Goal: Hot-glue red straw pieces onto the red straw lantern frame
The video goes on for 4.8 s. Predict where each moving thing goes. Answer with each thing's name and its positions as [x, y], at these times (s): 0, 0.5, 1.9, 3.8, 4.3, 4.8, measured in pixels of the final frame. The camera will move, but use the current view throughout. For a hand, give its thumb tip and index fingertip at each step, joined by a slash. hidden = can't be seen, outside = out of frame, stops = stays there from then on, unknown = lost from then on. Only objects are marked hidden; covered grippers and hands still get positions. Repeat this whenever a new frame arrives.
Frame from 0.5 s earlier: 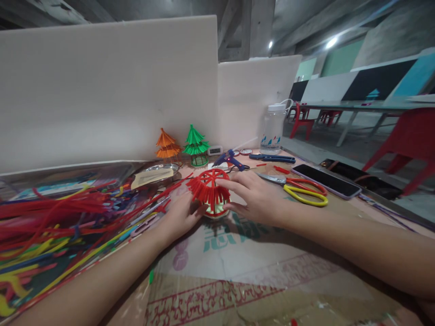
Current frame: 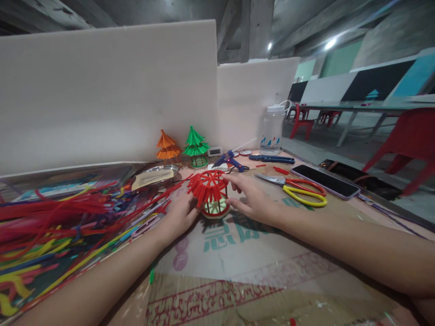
right hand: [226, 199]/[220, 177] [227, 200]/[220, 183] [228, 192]/[229, 193] [262, 162]/[256, 160] [252, 177]/[252, 179] [250, 143]/[234, 154]

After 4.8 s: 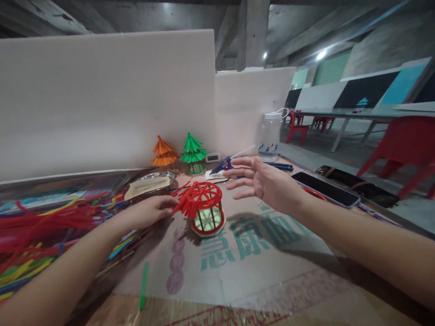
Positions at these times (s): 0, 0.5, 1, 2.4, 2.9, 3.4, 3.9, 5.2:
red straw lantern frame: [204, 208] [204, 208] [204, 208] [204, 208] [204, 208] [204, 208] [205, 205] [204, 197]
blue hot glue gun: [224, 166] [224, 166] [224, 166] [224, 166] [224, 166] [224, 166] [224, 166] [255, 179]
left hand: [175, 209]/[179, 208] [217, 236]/[221, 236] unknown
right hand: [249, 153]/[232, 164] [236, 263]/[193, 210] [248, 166]/[244, 164] [245, 190]/[241, 191] [245, 190]/[241, 191] [244, 190]/[241, 190] [245, 188]/[242, 186] [242, 185]/[238, 184]

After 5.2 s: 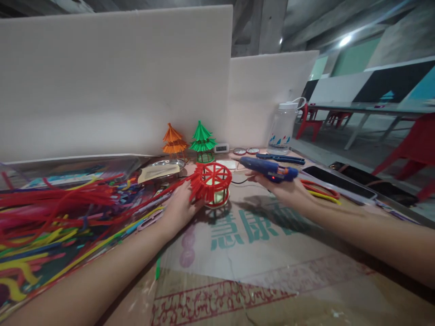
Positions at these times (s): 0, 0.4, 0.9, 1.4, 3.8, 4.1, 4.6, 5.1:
red straw lantern frame: [213, 185] [207, 181] stops
blue hot glue gun: [267, 168] [265, 196] [259, 196] stops
right hand: [253, 174]/[249, 173] [251, 206]/[253, 204] [248, 208]/[252, 201] [247, 207]/[250, 202] [246, 208]/[248, 203] [247, 207]/[250, 203] [247, 207]/[249, 201] [248, 206]/[248, 195]

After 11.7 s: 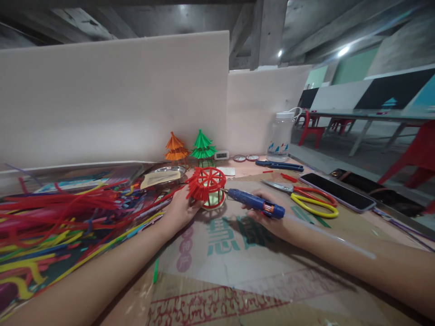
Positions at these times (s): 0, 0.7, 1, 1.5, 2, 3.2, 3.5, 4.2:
blue hot glue gun: hidden [254, 203] [254, 203] [254, 203] [256, 201] [255, 203] [256, 201] [242, 160]
left hand: [204, 198]/[206, 190] [204, 198]/[206, 189] [203, 199]/[205, 190] [203, 199]/[205, 190] [204, 199]/[206, 190] [203, 199]/[205, 193] [205, 201]/[203, 198] [191, 201]/[189, 203]

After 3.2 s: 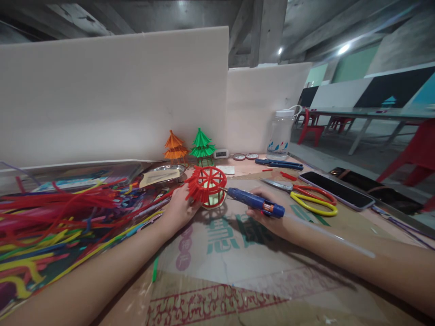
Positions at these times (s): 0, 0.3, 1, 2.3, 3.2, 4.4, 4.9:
blue hot glue gun: [255, 202] [255, 199] [242, 158] [232, 163] stops
short red straw piece: hidden hidden hidden [176, 178] [209, 198] [235, 180] [228, 191]
left hand: [202, 197]/[205, 192] [204, 200]/[202, 196] [191, 199]/[189, 202] [177, 179]/[176, 189] [209, 206]/[204, 219] [206, 202]/[207, 188] [205, 201]/[207, 193]
right hand: [244, 210]/[246, 202] [245, 206]/[249, 198] [234, 163]/[239, 165] [244, 167]/[243, 162] [220, 207]/[212, 206] [236, 185]/[237, 198] [231, 196]/[234, 209]

